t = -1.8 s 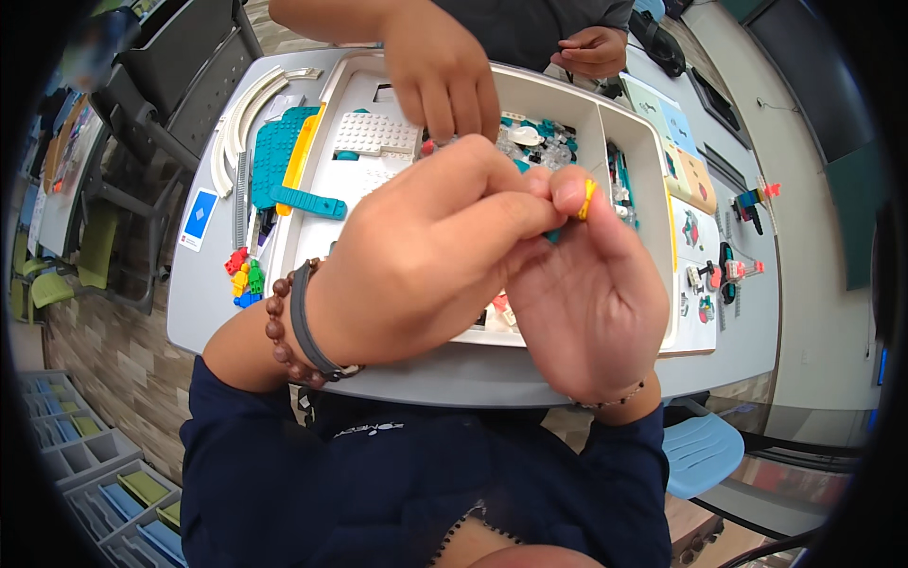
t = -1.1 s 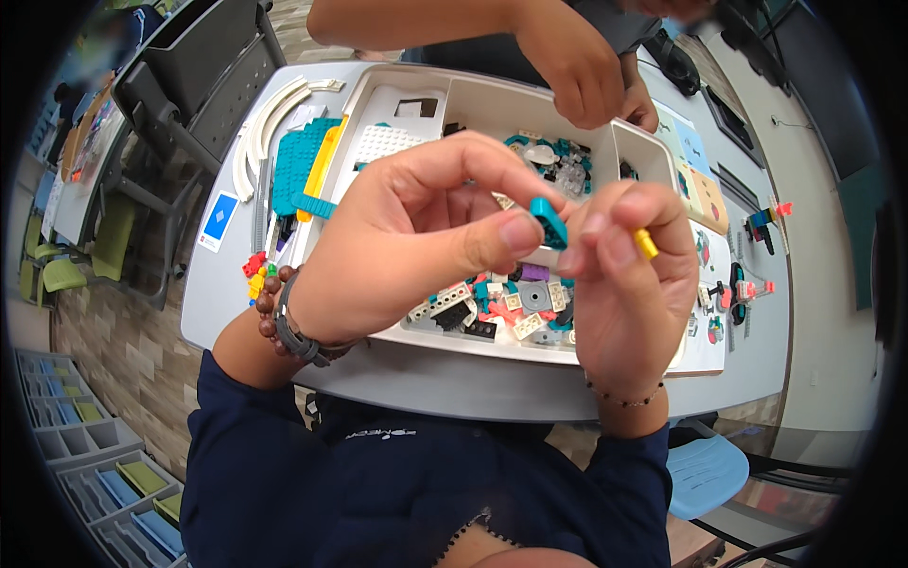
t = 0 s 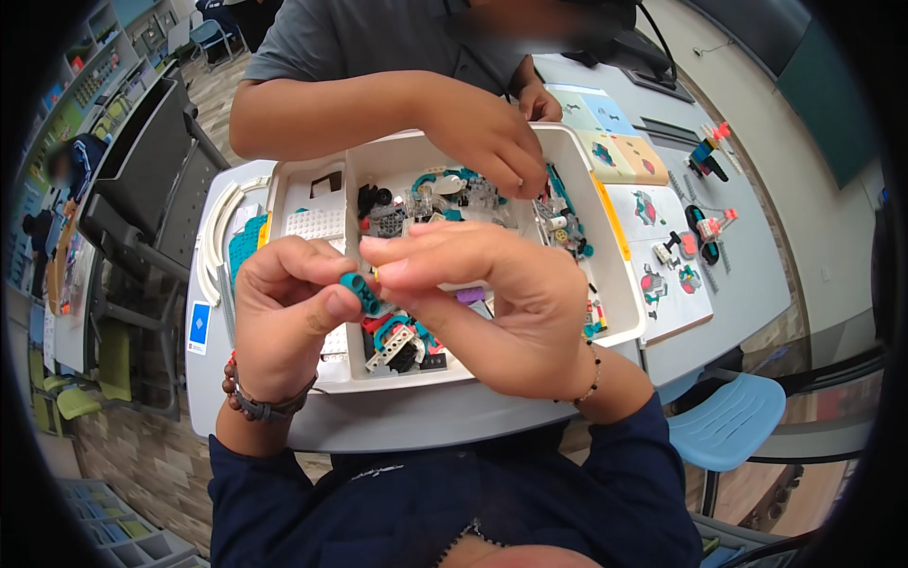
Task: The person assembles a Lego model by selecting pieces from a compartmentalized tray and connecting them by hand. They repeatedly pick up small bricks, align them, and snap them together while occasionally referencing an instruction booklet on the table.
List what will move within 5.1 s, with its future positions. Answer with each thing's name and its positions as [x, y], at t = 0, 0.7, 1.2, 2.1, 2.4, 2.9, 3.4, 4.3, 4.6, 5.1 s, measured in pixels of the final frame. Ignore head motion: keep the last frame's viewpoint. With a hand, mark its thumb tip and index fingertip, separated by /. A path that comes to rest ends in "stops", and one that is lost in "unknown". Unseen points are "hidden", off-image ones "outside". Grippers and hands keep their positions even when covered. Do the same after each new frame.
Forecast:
short teal beam: [360, 293] [383, 278] [387, 283] [422, 236] [538, 207] [569, 162] [431, 264] [373, 306] [699, 268] [688, 280]
small yellow axle pin: [376, 273] [407, 277] [408, 282] [435, 210] [559, 169] [579, 128] [441, 247] hidden hidden hidden
small yellow axle pin: hidden hidden hidden [347, 365] [347, 365] [363, 336] [388, 290] [664, 274] [693, 271] hidden
left hand: [353, 304]/[338, 279] [372, 309]/[368, 273] [382, 309]/[375, 283] [359, 255]/[350, 184] [366, 302]/[377, 289] [388, 342]/[382, 345] [372, 297]/[377, 269] [354, 328]/[328, 251] [346, 380]/[322, 288] [285, 358]/[279, 314]
right hand: [406, 303]/[391, 275] [418, 296]/[416, 275] [414, 303]/[409, 294] [459, 225]/[447, 204] [594, 202]/[567, 160] [613, 187]/[570, 112] [456, 279]/[448, 219] [418, 335]/[413, 300] [699, 275]/[701, 263] [696, 300]/[696, 290]

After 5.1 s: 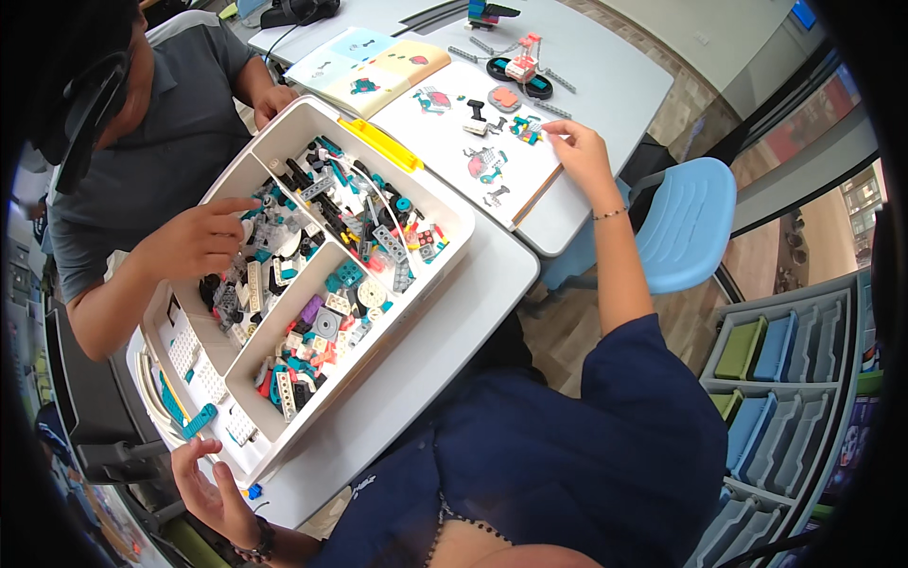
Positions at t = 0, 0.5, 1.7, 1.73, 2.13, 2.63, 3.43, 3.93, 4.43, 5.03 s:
teal brick separator: [200, 420] [200, 420] [207, 427] [207, 428] [213, 431] [217, 427] [223, 405] [219, 418] [215, 425] [212, 429]
left hand: [218, 465]/[193, 438] [199, 455]/[185, 440] [187, 450]/[175, 436] [187, 451]/[175, 438] [183, 446]/[176, 435] [197, 439]/[190, 430] [214, 429]/[204, 403] [214, 439]/[212, 420] [209, 427]/[211, 427] [205, 428]/[209, 432]
right hand: [552, 140]/[547, 131] [558, 197]/[552, 182] [320, 559]/[304, 516] [329, 562]/[309, 523] [487, 468]/[525, 491] [504, 418]/[494, 388] [477, 379]/[465, 383] [450, 455]/[426, 451] [406, 450]/[406, 463] [389, 427]/[393, 450]

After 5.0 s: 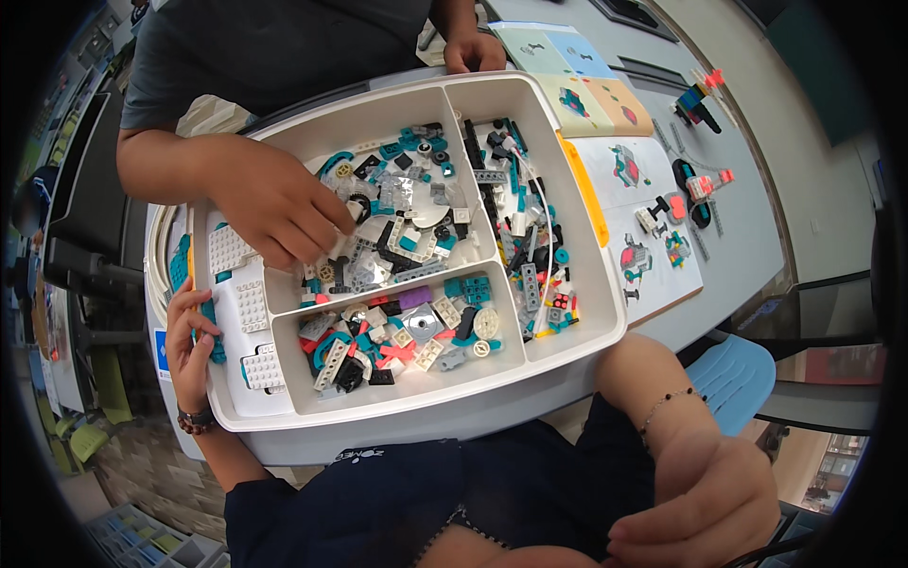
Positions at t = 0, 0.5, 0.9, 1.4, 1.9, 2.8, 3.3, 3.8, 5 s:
right hand: [613, 561]/outside outside outside outside outside outside outside [782, 291]/[811, 226] unknown

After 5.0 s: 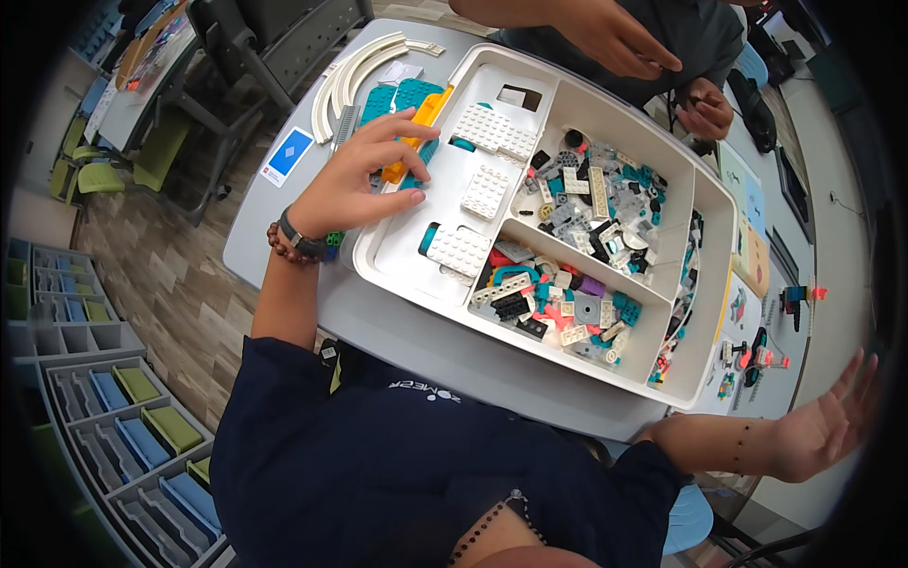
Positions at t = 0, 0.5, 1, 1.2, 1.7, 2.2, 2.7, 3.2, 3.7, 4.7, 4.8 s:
white and teal motor block: [494, 132] [494, 132] [468, 125] [466, 125] [466, 117] [602, 223] [628, 318] [525, 281] [495, 291] [514, 298] [523, 303]
left hand: [409, 198]/[416, 186] [405, 188]/[411, 169] [413, 189]/[417, 177] [410, 186]/[416, 177] [418, 191]/[423, 194] [411, 203]/[424, 186] [581, 351]/[590, 284] [505, 222]/[547, 271] [504, 246]/[524, 237] [546, 274]/[534, 199] [556, 289]/[541, 207]

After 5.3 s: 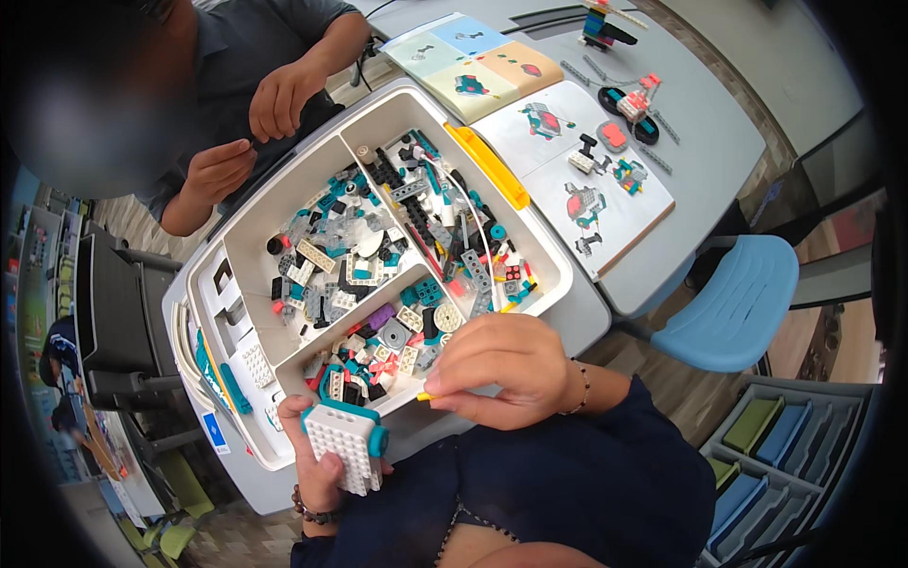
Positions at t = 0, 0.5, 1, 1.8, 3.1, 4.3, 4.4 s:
white and teal motor block: [345, 446] [338, 427] [349, 400] [343, 409] [347, 414] [345, 439] [342, 435]
short yellow axle: [424, 396] [396, 390] [385, 377] [387, 392] hidden hidden hidden
left hand: [331, 453]/[298, 393] [305, 427]/[309, 368] [313, 392]/[323, 350] [322, 411]/[305, 361] [351, 432]/[304, 383] [356, 448]/[327, 378] [345, 445]/[325, 363]
right hand: [441, 397]/[439, 385] [408, 394]/[401, 376] [389, 382]/[383, 367] [395, 405]/[396, 393] [429, 231]/[432, 222] [341, 390]/[312, 383] [325, 388]/[298, 373]

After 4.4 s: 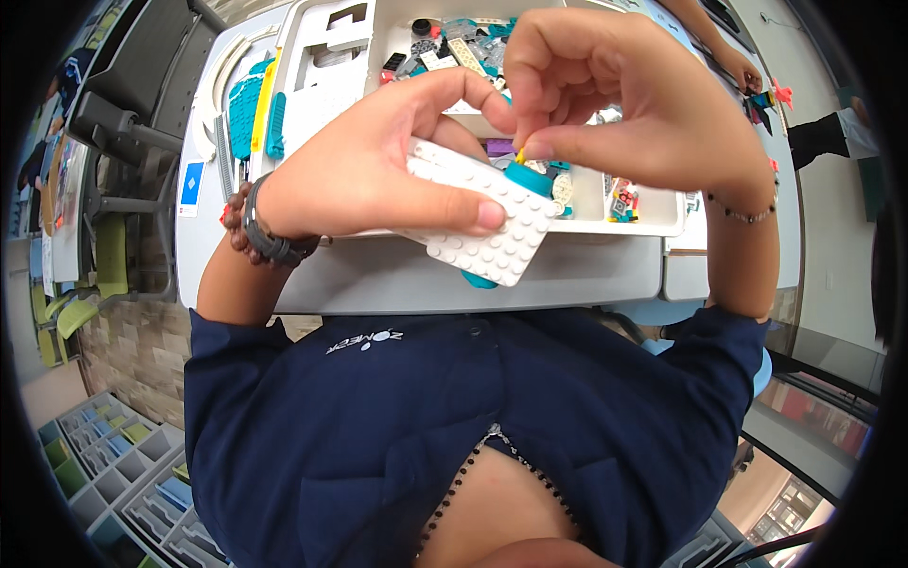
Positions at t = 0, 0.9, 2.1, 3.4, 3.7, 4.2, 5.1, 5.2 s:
white and teal motor block: [480, 213] [470, 287] [447, 147] [474, 181] [471, 190] [467, 192] [431, 203] [430, 206]
short yellow axle: hidden hidden hidden [535, 220] [515, 235] [527, 210] [502, 219] [499, 220]
short yellow axle: [521, 156] [524, 244] [459, 65] [411, 126] [417, 141] [402, 149] hidden hidden
left hand: [504, 219]/[511, 127] [470, 317]/[499, 111] [474, 124]/[484, 63] [404, 123]/[410, 105] [410, 137]/[410, 124] [399, 140]/[395, 138] [452, 237]/[398, 152] [452, 238]/[394, 153]
right hand: [536, 140]/[528, 101] [539, 257]/[552, 196] [508, 219]/[514, 215] [546, 229]/[557, 227] [524, 249]/[537, 243] [539, 228]/[541, 224] [499, 227]/[514, 221] [501, 236]/[517, 229]

